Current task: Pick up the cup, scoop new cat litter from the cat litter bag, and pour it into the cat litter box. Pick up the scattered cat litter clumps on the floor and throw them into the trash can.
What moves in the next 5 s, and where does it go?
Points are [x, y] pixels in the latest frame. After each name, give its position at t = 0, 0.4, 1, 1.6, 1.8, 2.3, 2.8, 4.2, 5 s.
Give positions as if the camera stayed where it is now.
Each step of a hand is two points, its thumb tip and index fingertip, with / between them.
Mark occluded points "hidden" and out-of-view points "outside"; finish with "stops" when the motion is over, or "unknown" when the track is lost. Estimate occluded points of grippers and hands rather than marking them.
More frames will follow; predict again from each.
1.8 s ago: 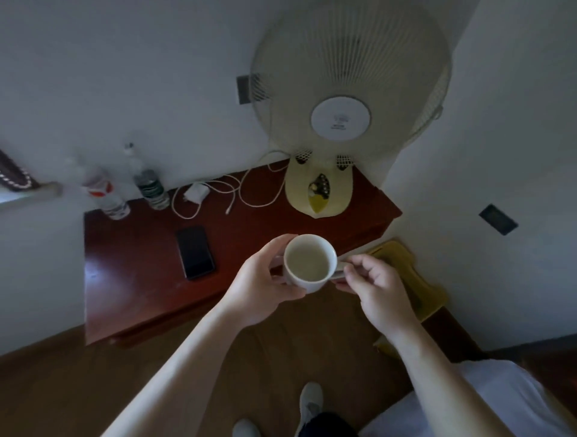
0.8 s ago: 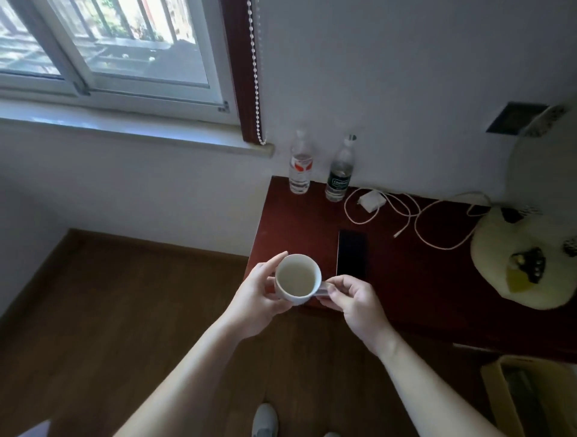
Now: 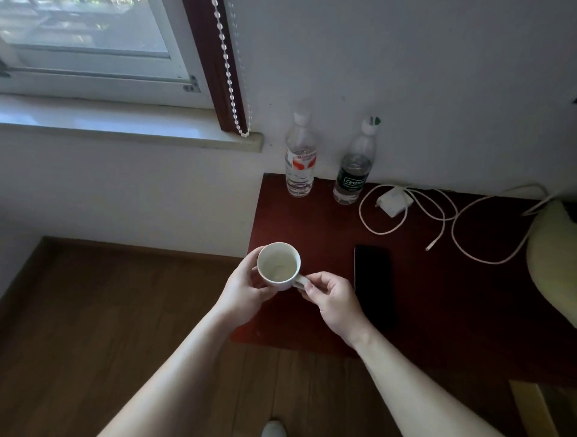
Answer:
handful of gray cat litter clumps: hidden hidden hidden hidden hidden hidden hidden [498, 427] [487, 417]
handful of gray cat litter clumps: hidden hidden hidden hidden hidden hidden hidden [499, 436] [488, 427]
left hand: [278, 292]/[280, 250] [268, 294]/[261, 249] [299, 310]/[294, 264] [566, 428]/[537, 351] outside outside outside [499, 429]/[515, 423] [480, 416]/[489, 414]
right hand: [306, 284]/[299, 283] [305, 287]/[300, 280] [367, 321]/[366, 297] outside outside outside outside outside [482, 425]/[489, 428]

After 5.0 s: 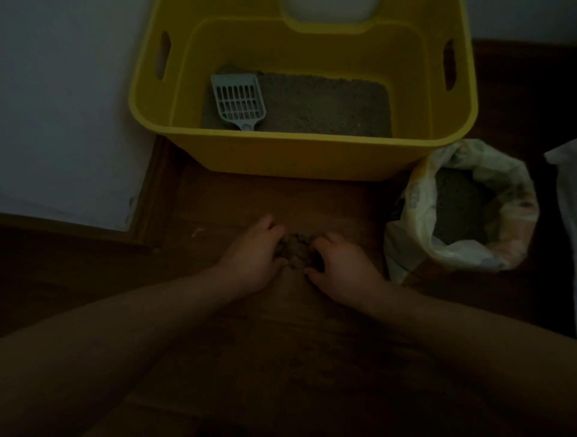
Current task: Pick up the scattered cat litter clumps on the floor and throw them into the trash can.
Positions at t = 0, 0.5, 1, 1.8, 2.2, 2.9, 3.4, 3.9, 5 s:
handful of gray cat litter clumps: [288, 250] [294, 250] [280, 241] [304, 236] [304, 234] [388, 206] hidden hidden hidden
handful of gray cat litter clumps: [307, 253] [315, 253] [308, 251] [332, 247] [331, 244] [483, 214] hidden hidden hidden
left hand: [287, 261]/[286, 239] [297, 260]/[295, 245] [283, 248]/[273, 244] [307, 246]/[311, 234] [308, 241]/[316, 227] [398, 214]/[394, 170] unknown
right hand: [303, 269]/[310, 250] [315, 261]/[311, 246] [301, 258]/[301, 246] [322, 252]/[321, 242] [319, 248]/[318, 240] [454, 210]/[441, 181] unknown

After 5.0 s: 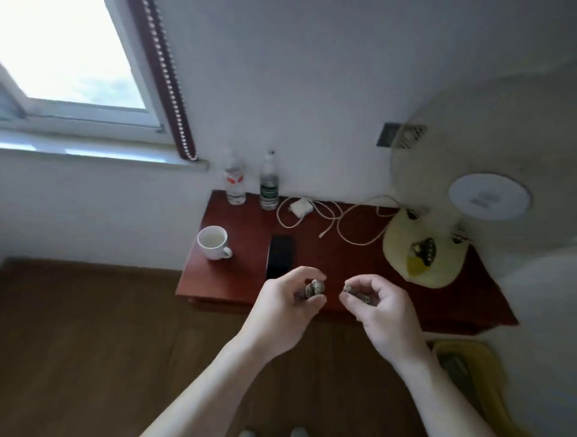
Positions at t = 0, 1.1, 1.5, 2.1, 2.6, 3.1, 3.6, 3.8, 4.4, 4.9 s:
handful of gray cat litter clumps: [313, 288] outside outside outside hidden hidden hidden hidden hidden hidden
handful of gray cat litter clumps: [358, 294] outside outside outside hidden hidden hidden hidden hidden hidden
left hand: [324, 296]/[328, 281] outside outside outside unknown
right hand: [340, 294]/[344, 287] outside outside outside unknown

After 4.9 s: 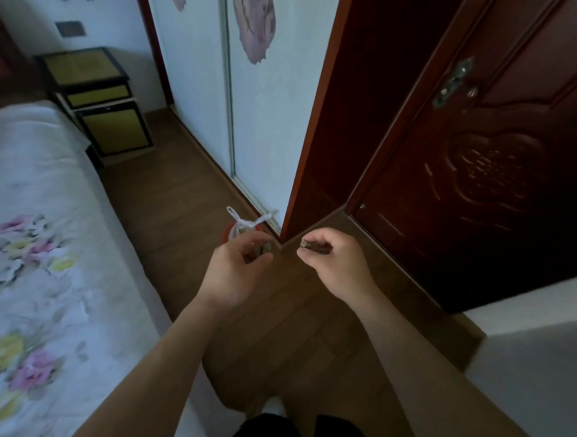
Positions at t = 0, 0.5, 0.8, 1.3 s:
handful of gray cat litter clumps: [260, 250] [236, 170] [231, 183] [235, 224]
handful of gray cat litter clumps: [316, 247] [273, 171] [262, 179] [248, 219]
left hand: [270, 256]/[273, 238] [247, 172]/[245, 162] [239, 182]/[237, 177] [239, 223]/[239, 220]
right hand: [299, 248]/[300, 237] [261, 174]/[261, 170] [254, 183]/[254, 180] [244, 223]/[244, 220]

